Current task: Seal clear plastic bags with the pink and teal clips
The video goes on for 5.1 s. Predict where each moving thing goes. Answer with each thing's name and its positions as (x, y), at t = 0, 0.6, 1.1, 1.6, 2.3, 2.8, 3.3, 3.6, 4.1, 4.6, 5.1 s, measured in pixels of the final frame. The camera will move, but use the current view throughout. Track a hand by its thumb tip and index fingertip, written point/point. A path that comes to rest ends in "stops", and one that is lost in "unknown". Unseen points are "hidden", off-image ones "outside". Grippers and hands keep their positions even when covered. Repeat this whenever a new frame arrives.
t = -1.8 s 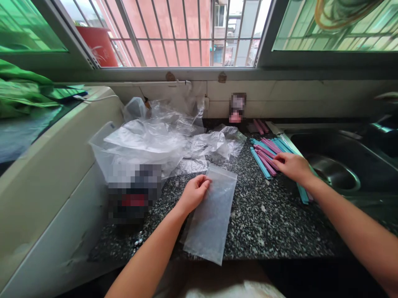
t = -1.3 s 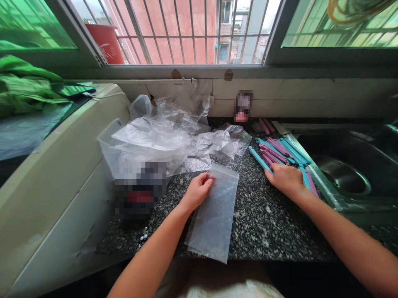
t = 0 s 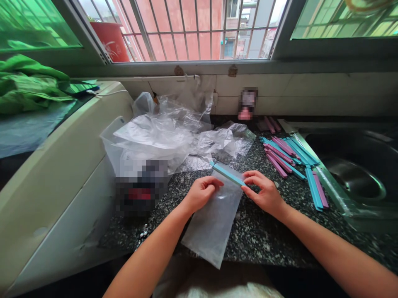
clear zip-top plastic bag: (214, 214) (213, 213) (211, 215) (211, 215) (210, 212) (210, 207) (210, 208) (209, 208) (207, 208) (211, 220) (211, 218)
teal sealing clip: (228, 175) (230, 181) (230, 181) (228, 179) (229, 178) (232, 176) (229, 179) (228, 178) (231, 171) (228, 177) (232, 166)
left hand: (213, 189)/(223, 187) (212, 171)/(209, 187) (213, 172)/(209, 189) (210, 171)/(210, 186) (208, 168)/(207, 184) (205, 167)/(204, 180) (208, 168)/(207, 184) (205, 167)/(207, 180) (210, 175)/(200, 160) (220, 183)/(217, 171) (215, 177)/(214, 182)
right hand: (243, 185)/(244, 186) (242, 191)/(243, 192) (242, 191)/(241, 193) (242, 191)/(240, 191) (243, 187)/(241, 187) (250, 181)/(249, 180) (244, 185)/(243, 186) (245, 183)/(245, 184) (246, 180)/(246, 180) (241, 187)/(242, 186) (246, 179)/(246, 178)

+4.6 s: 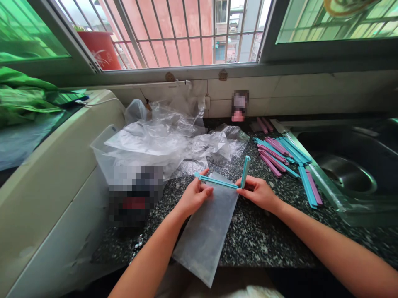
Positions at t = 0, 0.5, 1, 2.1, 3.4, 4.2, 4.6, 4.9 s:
clear zip-top plastic bag: (207, 226) (207, 224) (209, 220) (210, 221) (213, 219) (215, 221) (217, 223) (220, 224)
teal sealing clip: (220, 182) (225, 171) (220, 176) (221, 182) stops
left hand: (215, 188)/(212, 175) (210, 182)/(209, 187) (207, 180)/(207, 185) (208, 180)/(202, 189) (206, 180)/(203, 190) (212, 185)/(206, 191) (214, 188)/(210, 191) (215, 187)/(211, 194)
right hand: (236, 190)/(237, 189) (241, 182)/(241, 180) (238, 185)/(240, 185) (240, 188)/(238, 184) (242, 190)/(240, 187) (239, 190)/(239, 181) (239, 188)/(239, 184) (239, 187)/(240, 184)

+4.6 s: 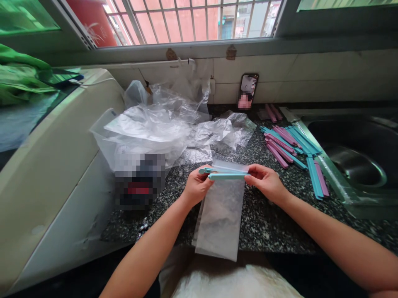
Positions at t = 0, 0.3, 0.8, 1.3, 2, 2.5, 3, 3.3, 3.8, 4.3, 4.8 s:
clear zip-top plastic bag: (221, 210) (223, 212) (224, 212) (225, 211) (229, 184) (231, 160) (222, 158) (245, 144) (278, 104) (262, 111) (257, 114)
teal sealing clip: (225, 175) (226, 173) (226, 171) (227, 171) (240, 153) (251, 140) (245, 151) (267, 135) (296, 102) (278, 109) (275, 113)
left hand: (219, 176)/(214, 179) (219, 175)/(215, 182) (217, 174)/(213, 173) (216, 172)/(213, 175) (226, 187)/(211, 191) (213, 174)/(210, 177) (200, 159)/(199, 162) (224, 153)/(218, 152) (266, 119)/(266, 122) (241, 126)/(239, 126) (228, 135)/(230, 137)
right hand: (244, 177)/(245, 173) (244, 176)/(246, 173) (245, 175)/(247, 172) (244, 176)/(245, 173) (253, 164)/(253, 165) (261, 153)/(262, 159) (249, 168)/(251, 169) (271, 153)/(273, 155) (294, 116)/(297, 121) (277, 118)/(280, 113) (295, 123)/(298, 124)

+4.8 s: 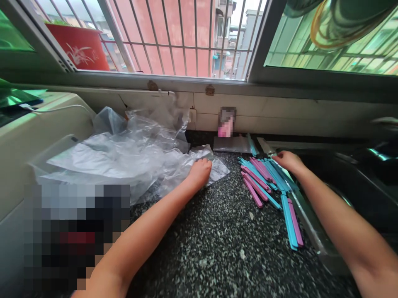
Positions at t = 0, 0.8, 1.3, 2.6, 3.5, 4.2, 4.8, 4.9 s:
crinkled clear plastic bag: (204, 168) (206, 238) (192, 285) outside outside outside hidden outside
left hand: (204, 167)/(207, 168) (206, 235)/(209, 234) (169, 256)/(169, 232) outside/(171, 291) (154, 262)/(154, 257) (113, 290)/outside outside outside
right hand: (270, 156)/(273, 158) (231, 195)/(232, 187) (236, 266)/(236, 265) (270, 250)/(260, 233) (239, 247)/(230, 248) (196, 252)/(197, 239) (190, 264)/(182, 253) (177, 293)/(168, 289)

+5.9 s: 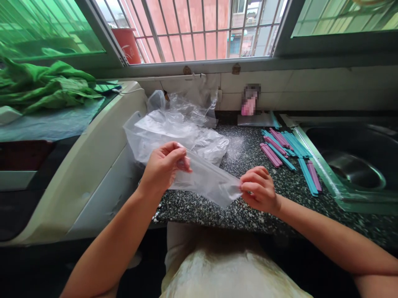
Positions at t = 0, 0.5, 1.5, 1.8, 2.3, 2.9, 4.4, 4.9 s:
crinkled clear plastic bag: (205, 179) (204, 178) (229, 159) (229, 172) (215, 185) (217, 189) (216, 206) (238, 225)
left hand: (185, 150)/(182, 152) (186, 149)/(183, 152) (203, 148)/(199, 151) (201, 165)/(198, 168) (192, 200)/(192, 202) (188, 209)/(190, 214) (213, 254)/(214, 247) (209, 233)/(218, 219)
right hand: (241, 188)/(242, 191) (239, 184)/(242, 184) (267, 167)/(273, 174) (263, 197)/(264, 191) (241, 195)/(246, 200) (242, 181)/(245, 184) (228, 227)/(226, 226) (262, 226)/(258, 230)

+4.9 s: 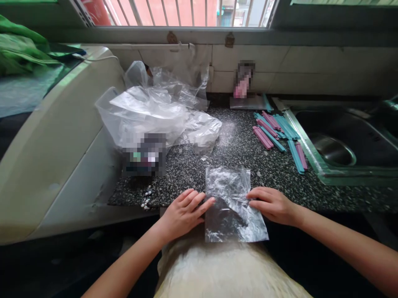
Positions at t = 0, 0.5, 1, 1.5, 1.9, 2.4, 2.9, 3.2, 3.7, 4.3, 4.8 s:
crinkled clear plastic bag: (232, 204) (233, 204) (230, 183) (230, 179) (230, 179) (230, 177) (244, 167) (236, 167) (234, 165) (222, 157) (219, 158)
left hand: (203, 214)/(213, 201) (211, 207)/(218, 202) (212, 192)/(212, 199) (213, 182)/(207, 191) (217, 192)/(220, 189) (228, 197)/(226, 187) (233, 167)/(230, 175) (225, 161)/(217, 171) (228, 163)/(224, 164) (218, 135)/(213, 144) (218, 143)/(213, 151)
right hand: (256, 204)/(251, 207) (260, 208)/(254, 201) (256, 192)/(258, 200) (255, 188)/(260, 195) (254, 195)/(253, 197) (254, 191)/(256, 197) (255, 164)/(255, 159) (248, 143)/(250, 149) (240, 146)/(243, 152) (236, 152)/(241, 158) (236, 147)/(238, 151)

